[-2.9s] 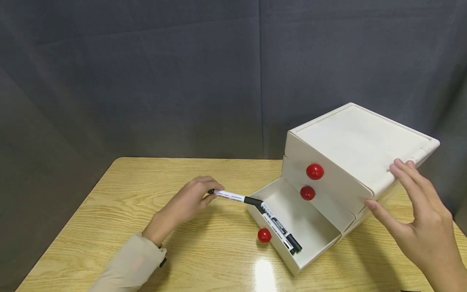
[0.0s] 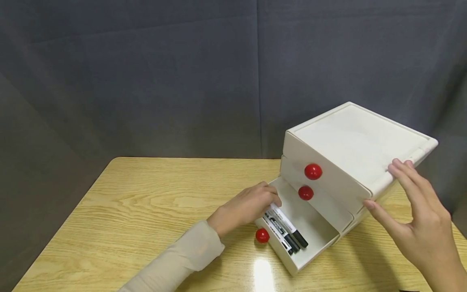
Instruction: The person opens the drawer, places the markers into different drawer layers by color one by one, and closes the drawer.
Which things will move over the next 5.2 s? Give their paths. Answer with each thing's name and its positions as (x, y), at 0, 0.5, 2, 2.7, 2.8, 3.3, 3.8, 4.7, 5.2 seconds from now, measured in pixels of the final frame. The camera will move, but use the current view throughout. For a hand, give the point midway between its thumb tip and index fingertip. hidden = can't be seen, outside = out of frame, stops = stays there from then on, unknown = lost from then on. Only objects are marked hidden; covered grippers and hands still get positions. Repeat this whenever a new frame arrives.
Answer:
white drawer with red knob: (289, 225) (289, 225) (289, 225) (288, 225) (288, 225) (290, 224) (295, 220) (304, 213) (306, 211)

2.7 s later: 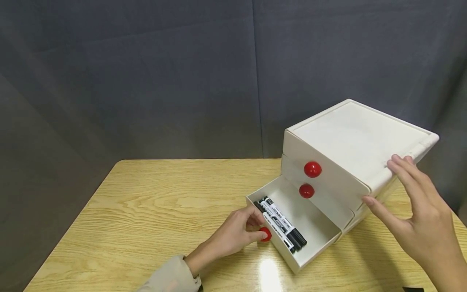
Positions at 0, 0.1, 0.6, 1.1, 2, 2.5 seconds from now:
white drawer with red knob: (290, 224) (290, 224) (292, 223) (297, 219) (306, 211) (309, 210)
left hand: (264, 224) (265, 226) (268, 229) (274, 224) (295, 208) (299, 203)

